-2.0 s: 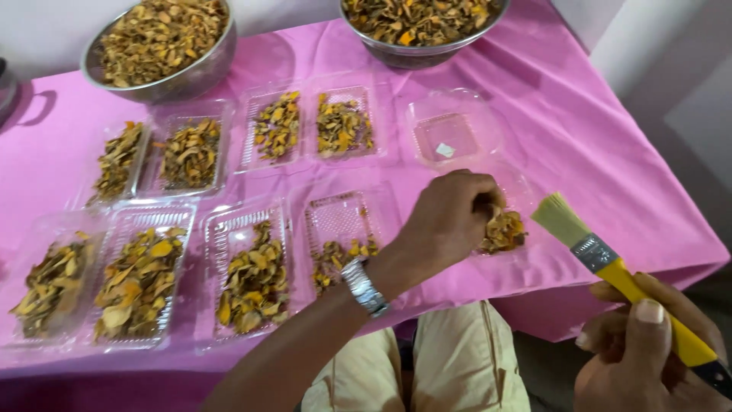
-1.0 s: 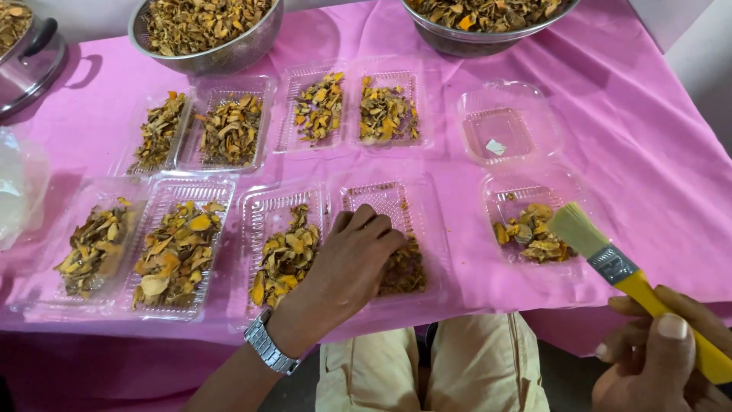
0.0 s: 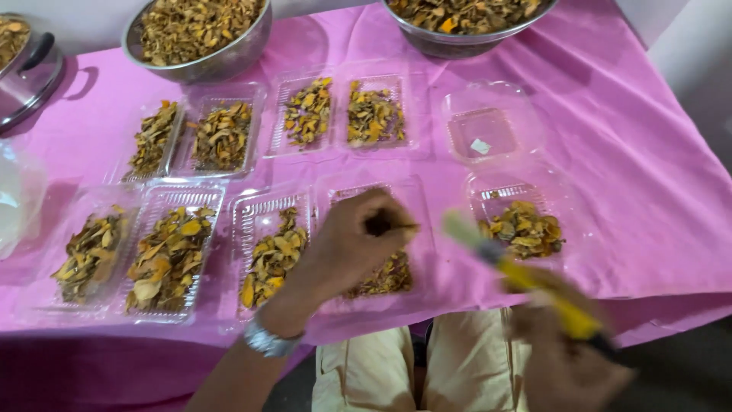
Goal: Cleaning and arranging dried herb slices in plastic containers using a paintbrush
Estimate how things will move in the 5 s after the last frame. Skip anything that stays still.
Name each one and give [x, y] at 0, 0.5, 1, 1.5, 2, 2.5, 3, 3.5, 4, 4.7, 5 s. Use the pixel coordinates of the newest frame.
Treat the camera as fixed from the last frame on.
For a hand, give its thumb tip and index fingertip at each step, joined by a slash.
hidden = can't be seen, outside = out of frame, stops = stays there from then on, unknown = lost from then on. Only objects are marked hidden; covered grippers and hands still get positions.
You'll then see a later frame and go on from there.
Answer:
yellow-handled paintbrush: [526, 280] [694, 304] [649, 293] [627, 290] [613, 293] [490, 292] [486, 285] [699, 309] [646, 275] [649, 279] [644, 283]
dried herb slice: hidden hidden hidden hidden hidden [363, 238] [381, 233] hidden hidden hidden hidden
left hand: [413, 236]/[411, 232] [451, 207]/[448, 223] [352, 254]/[375, 247] [344, 240]/[343, 248] [344, 252]/[356, 253] [362, 241]/[363, 243] [384, 238]/[388, 232] [490, 231]/[508, 225] [375, 286]/[388, 251] [375, 270]/[379, 261] [408, 294]/[402, 267]
right hand: [541, 297]/[525, 278] outside/[718, 309] [695, 319]/[676, 295] [664, 306]/[649, 287] [645, 307]/[631, 289] [494, 298]/[485, 278] [486, 301]/[483, 279] outside/[722, 307] [683, 299]/[669, 279] [686, 303]/[671, 281] [680, 304]/[665, 284]

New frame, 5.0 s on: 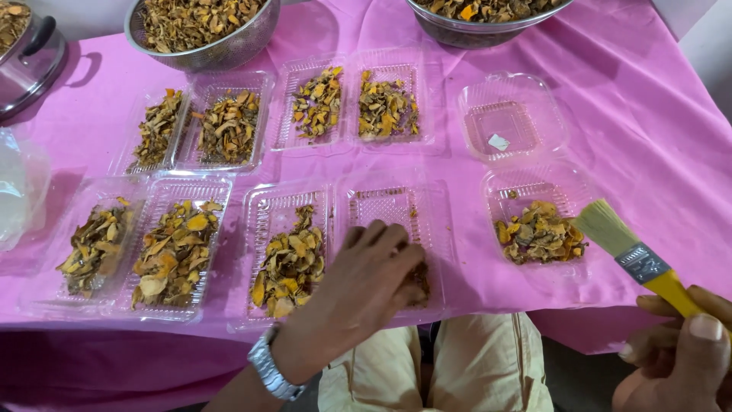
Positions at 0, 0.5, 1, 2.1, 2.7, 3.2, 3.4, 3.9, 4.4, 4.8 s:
yellow-handled paintbrush: [670, 288] [669, 294] [662, 296] [481, 307] [491, 304] [710, 306] [731, 320] [673, 294] [667, 299] [661, 310]
dried herb slice: hidden hidden hidden [385, 243] [386, 247] [517, 207] hidden hidden hidden hidden
left hand: [420, 294]/[413, 266] [366, 256]/[372, 252] [384, 266]/[393, 256] [382, 250]/[380, 249] [386, 252]/[385, 252] [513, 227]/[519, 218] [531, 217]/[542, 214] [375, 258]/[379, 241] [369, 254]/[383, 251] [375, 259]/[379, 257]
right hand: [711, 313]/[693, 290] [713, 318]/[691, 296] [703, 318]/[687, 295] [479, 312]/[474, 290] [482, 306]/[477, 285] outside/[718, 302] outside [722, 313]/[698, 292] [707, 315]/[684, 297] [690, 319]/[672, 297]

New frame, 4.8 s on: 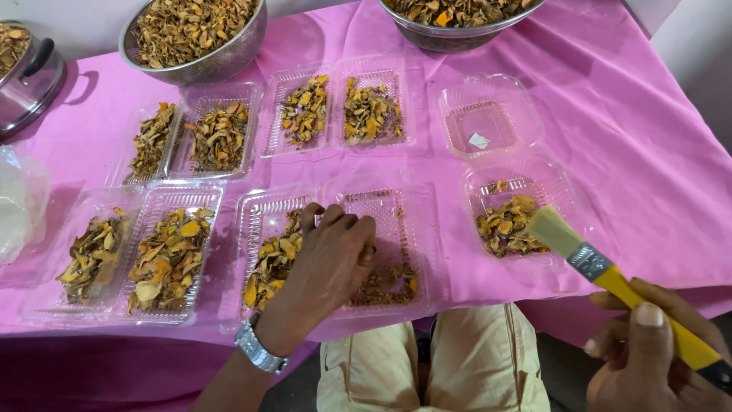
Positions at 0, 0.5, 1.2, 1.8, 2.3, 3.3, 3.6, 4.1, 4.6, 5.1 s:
yellow-handled paintbrush: [627, 293] [480, 306] [709, 305] [660, 287] [667, 292] [391, 254] [406, 250] [389, 263] [402, 253] [408, 252]
dried herb slice: [371, 248] [380, 248] [505, 210] hidden hidden hidden hidden hidden hidden hidden
left hand: [360, 257]/[362, 255] [383, 261]/[378, 252] [476, 210]/[490, 223] [335, 297]/[350, 267] [323, 283]/[359, 275] [357, 316]/[351, 295] [348, 317]/[342, 294] [339, 316]/[339, 296] [343, 317]/[335, 292] [340, 315]/[339, 298]
right hand: [652, 300]/[637, 281] [491, 317]/[482, 294] outside/[729, 303] [701, 313]/[682, 291] [709, 314]/[685, 293] [394, 275]/[375, 246] [409, 273]/[387, 243] [396, 281]/[365, 261] [411, 277]/[379, 250] [408, 267]/[392, 239]

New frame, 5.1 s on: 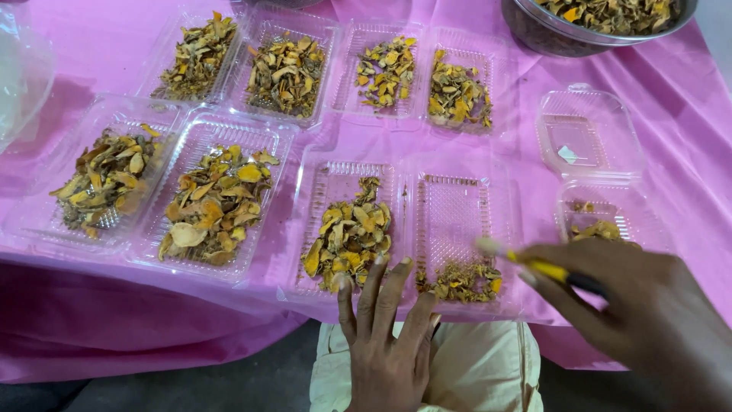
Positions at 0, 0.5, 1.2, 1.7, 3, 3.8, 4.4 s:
yellow-handled paintbrush: [540, 265] [535, 282] [542, 319] [534, 305] [674, 313] [684, 316] [685, 321]
left hand: [434, 315]/[436, 297] [435, 318]/[437, 301] [437, 318]/[437, 300] [438, 317]/[436, 302] [454, 285]/[495, 289] [462, 291]/[506, 287] [456, 294]/[489, 290]
right hand: [537, 281]/[520, 246] [529, 301]/[517, 270] [531, 339]/[516, 301] [534, 338]/[509, 294] [681, 319]/[660, 292] [688, 325]/[677, 297] [689, 328]/[675, 302]

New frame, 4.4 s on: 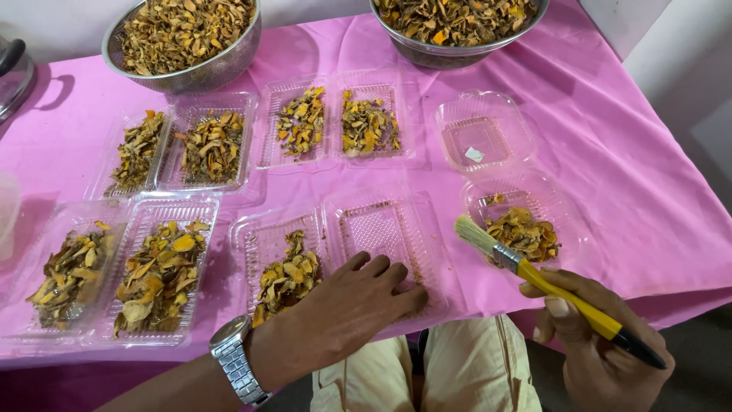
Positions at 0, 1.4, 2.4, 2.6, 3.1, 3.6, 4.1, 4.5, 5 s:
yellow-handled paintbrush: [555, 290] [504, 315] [502, 325] [514, 319] [715, 333] [659, 303] [650, 299] [648, 304] [646, 305]
dried herb slice: hidden [393, 279] [398, 264] [403, 254] [524, 207] hidden hidden hidden hidden
left hand: [386, 307]/[411, 297] [390, 283]/[398, 280] [399, 271]/[404, 268] [405, 260]/[409, 258] [508, 213]/[511, 219] [405, 282]/[432, 273] [370, 309]/[422, 298] [387, 309]/[410, 307] [373, 301]/[413, 304]
right hand: [555, 296]/[547, 274] [502, 325]/[495, 296] [497, 326]/[486, 307] [523, 323]/[510, 305] outside/[727, 323] [706, 323]/[677, 303] [695, 317]/[667, 299] [692, 319]/[664, 302] [688, 317]/[662, 302]

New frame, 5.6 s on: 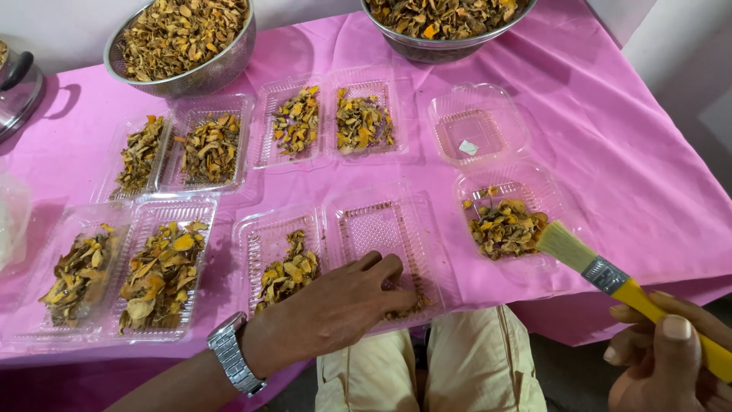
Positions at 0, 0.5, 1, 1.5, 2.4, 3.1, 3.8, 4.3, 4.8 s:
left hand: [384, 302]/[403, 306] [374, 302]/[408, 309] [373, 296]/[404, 301] [390, 304]/[409, 306] [345, 286]/[388, 293] [335, 287]/[389, 286] [328, 298]/[387, 293] [359, 302]/[387, 296] [358, 304]/[387, 299]

